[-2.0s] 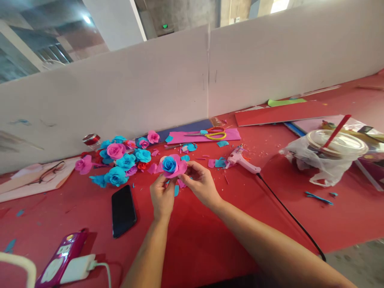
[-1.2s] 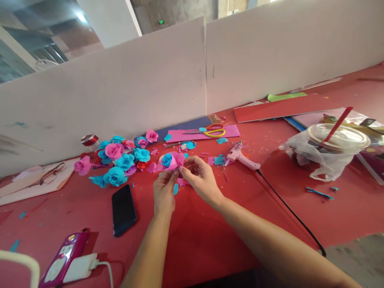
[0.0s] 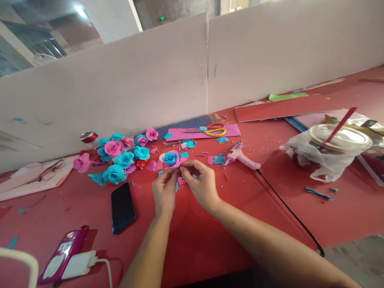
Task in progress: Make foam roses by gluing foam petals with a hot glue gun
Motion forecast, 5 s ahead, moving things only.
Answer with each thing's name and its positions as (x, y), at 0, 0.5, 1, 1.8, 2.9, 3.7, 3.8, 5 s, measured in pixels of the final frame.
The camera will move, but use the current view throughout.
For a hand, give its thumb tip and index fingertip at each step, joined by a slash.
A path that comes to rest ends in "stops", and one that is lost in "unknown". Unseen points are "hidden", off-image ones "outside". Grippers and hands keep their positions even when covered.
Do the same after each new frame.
left hand: (178, 171)/(179, 169) (175, 171)/(171, 171) (179, 171)/(175, 170) (181, 173)/(176, 172) (178, 173)/(176, 169) unknown
right hand: (182, 168)/(180, 169) (178, 187)/(167, 183) (179, 170)/(179, 166) (176, 173)/(180, 171) (183, 175)/(180, 173) (183, 169)/(183, 165) (183, 171)/(184, 163) (181, 172)/(179, 170)

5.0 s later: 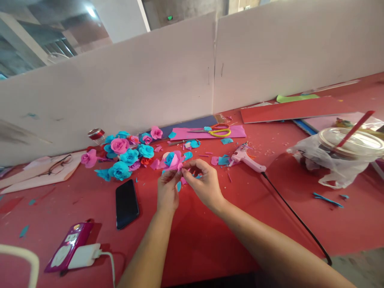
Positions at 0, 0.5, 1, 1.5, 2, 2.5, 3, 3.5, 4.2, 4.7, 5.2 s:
right hand: (185, 171)/(183, 170) (188, 175)/(187, 173) (188, 174)/(184, 172) (188, 174)/(185, 174) (186, 172)/(186, 176) (182, 170)/(182, 169) (185, 170)/(184, 173) (186, 172)/(187, 174) (185, 171)/(185, 172) (187, 174)/(191, 177) (186, 172)/(185, 172)

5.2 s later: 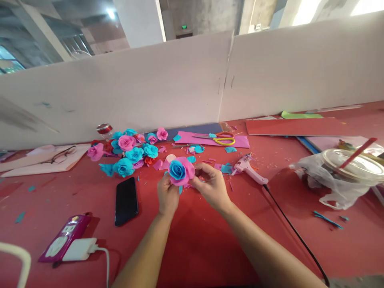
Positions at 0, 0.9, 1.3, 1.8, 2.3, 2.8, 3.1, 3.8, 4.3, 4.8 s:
blue foam rose with pink outer petals: (179, 170) (179, 167) (182, 165) (179, 168) (187, 175) (183, 177) (180, 178) (185, 164) stops
left hand: (182, 175)/(182, 176) (182, 173)/(181, 171) (187, 174)/(183, 174) (189, 174)/(186, 172) (194, 181)/(190, 172) (193, 182)/(189, 170) (194, 186)/(183, 163) (190, 173)/(189, 171) stops
right hand: (192, 175)/(191, 175) (210, 160)/(206, 156) (195, 171)/(190, 171) (195, 172)/(190, 170) (194, 182)/(187, 184) (193, 183)/(186, 184) (191, 185)/(182, 185) (184, 181)/(182, 183) stops

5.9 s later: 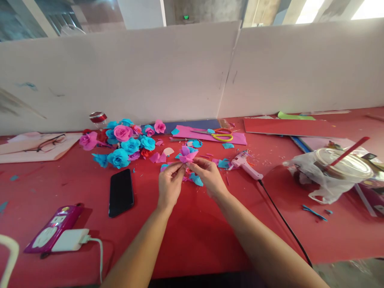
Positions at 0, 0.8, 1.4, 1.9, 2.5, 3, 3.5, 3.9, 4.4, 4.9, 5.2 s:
left hand: (187, 166)/(188, 163) (187, 164)/(187, 168) (187, 164)/(188, 170) (186, 165)/(186, 175) (186, 166)/(187, 174) (182, 167)/(187, 172) (182, 168)/(190, 169) (189, 167)/(192, 167) (186, 163)/(188, 170) stops

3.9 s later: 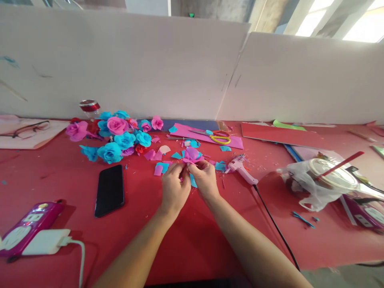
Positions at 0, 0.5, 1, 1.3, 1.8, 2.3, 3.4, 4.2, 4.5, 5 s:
left hand: (187, 168)/(190, 168) (185, 163)/(185, 171) (188, 164)/(188, 168) (187, 165)/(187, 170) (186, 166)/(187, 167) (187, 165)/(187, 166) (186, 165)/(186, 167) (185, 166)/(184, 171) (186, 165)/(184, 173) (184, 167)/(182, 177)

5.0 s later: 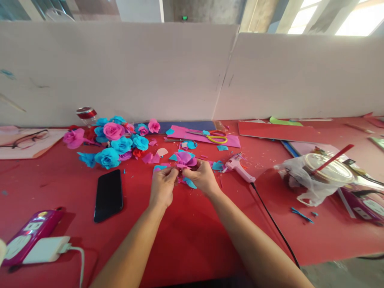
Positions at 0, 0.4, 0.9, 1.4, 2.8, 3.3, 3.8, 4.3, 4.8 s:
blue foam rose with pink outer petals: (185, 161) (184, 161) (186, 161) (185, 162) (173, 162) (175, 163) (176, 163) (175, 161) (178, 163)
left hand: (180, 168)/(178, 178) (180, 168)/(179, 178) (181, 169)/(181, 177) (181, 168)/(180, 175) (176, 168)/(175, 168) unknown
right hand: (182, 170)/(183, 169) (184, 171)/(184, 170) (185, 173)/(188, 172) (184, 172)/(187, 172) (182, 166)/(182, 168) (196, 159)/(194, 169) (194, 162)/(192, 167) (190, 172)/(183, 166) (183, 171)/(179, 173)

